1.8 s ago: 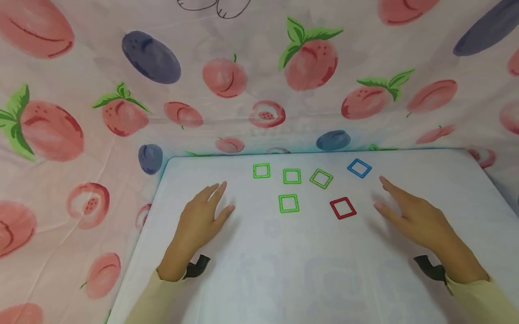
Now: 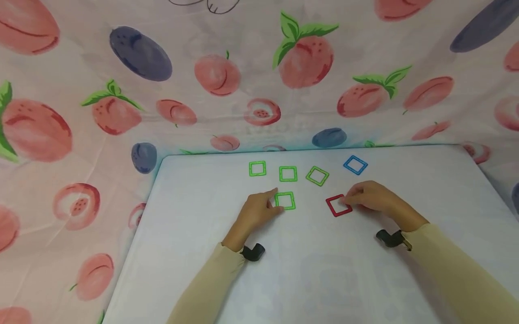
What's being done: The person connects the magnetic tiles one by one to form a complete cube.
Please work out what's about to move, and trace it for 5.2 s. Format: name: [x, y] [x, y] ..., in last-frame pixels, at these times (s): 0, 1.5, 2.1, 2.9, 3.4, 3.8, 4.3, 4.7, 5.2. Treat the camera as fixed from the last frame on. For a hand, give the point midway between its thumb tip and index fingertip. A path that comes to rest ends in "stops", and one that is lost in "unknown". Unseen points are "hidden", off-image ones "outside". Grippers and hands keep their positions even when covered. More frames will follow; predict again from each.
green square magnetic tile: [285, 201] [286, 207] [286, 209] stops
red square magnetic tile: [339, 205] [345, 206] [341, 212] [341, 203] [332, 202] [322, 200] [311, 199] [306, 197] [299, 195]
right hand: [344, 200] [346, 206] [346, 209] [344, 204] [336, 202] [326, 199] [314, 197] [307, 196] [301, 196]

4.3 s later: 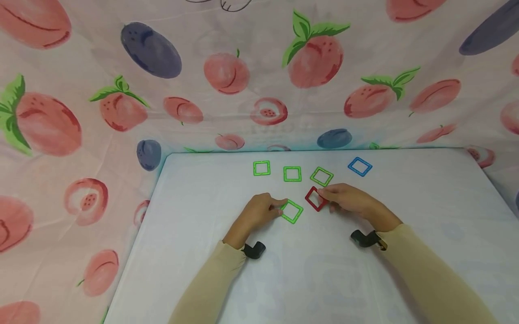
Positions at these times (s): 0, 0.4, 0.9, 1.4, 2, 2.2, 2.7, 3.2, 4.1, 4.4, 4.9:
red square magnetic tile: [316, 199] [311, 197] [305, 195] [301, 195] [299, 197] stops
right hand: [319, 197] [312, 196] [306, 195] [303, 194] [302, 197] stops

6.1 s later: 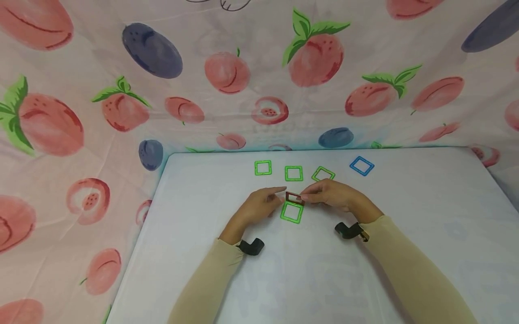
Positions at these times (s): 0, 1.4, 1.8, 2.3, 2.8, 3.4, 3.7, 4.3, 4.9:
green square magnetic tile: [292, 212] [297, 212] [300, 211] [301, 207] [299, 206] stops
left hand: [287, 194] [288, 201] [289, 203] [291, 205] stops
right hand: [301, 200] [303, 196] [301, 194] [302, 196] [299, 195] [316, 179] [324, 175] [327, 177] [329, 180]

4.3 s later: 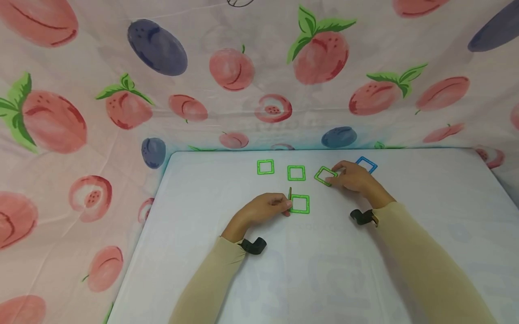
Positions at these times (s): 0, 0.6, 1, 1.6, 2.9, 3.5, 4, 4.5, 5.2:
darker green square magnetic tile: [326, 176] [326, 176] [330, 178] [331, 181] [307, 187] [303, 187] [302, 191] stops
right hand: [330, 176] [332, 179] [335, 183] [333, 180] [311, 188] [307, 187] [307, 184] [309, 190] [305, 187]

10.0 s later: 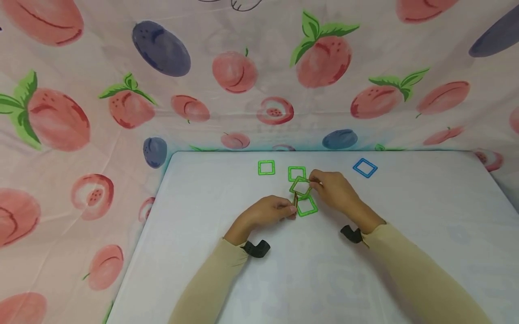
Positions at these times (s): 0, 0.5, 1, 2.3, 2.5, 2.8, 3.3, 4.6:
green square magnetic tile: [297, 174] [297, 174] [297, 174] [297, 174] [297, 174] [297, 174] [297, 174] [315, 184]
left hand: [296, 213] [295, 214] [294, 214] [293, 195] [290, 196] stops
right hand: [311, 184] [313, 186] [309, 192] [310, 210] [309, 209] [308, 199] [302, 171] [320, 185]

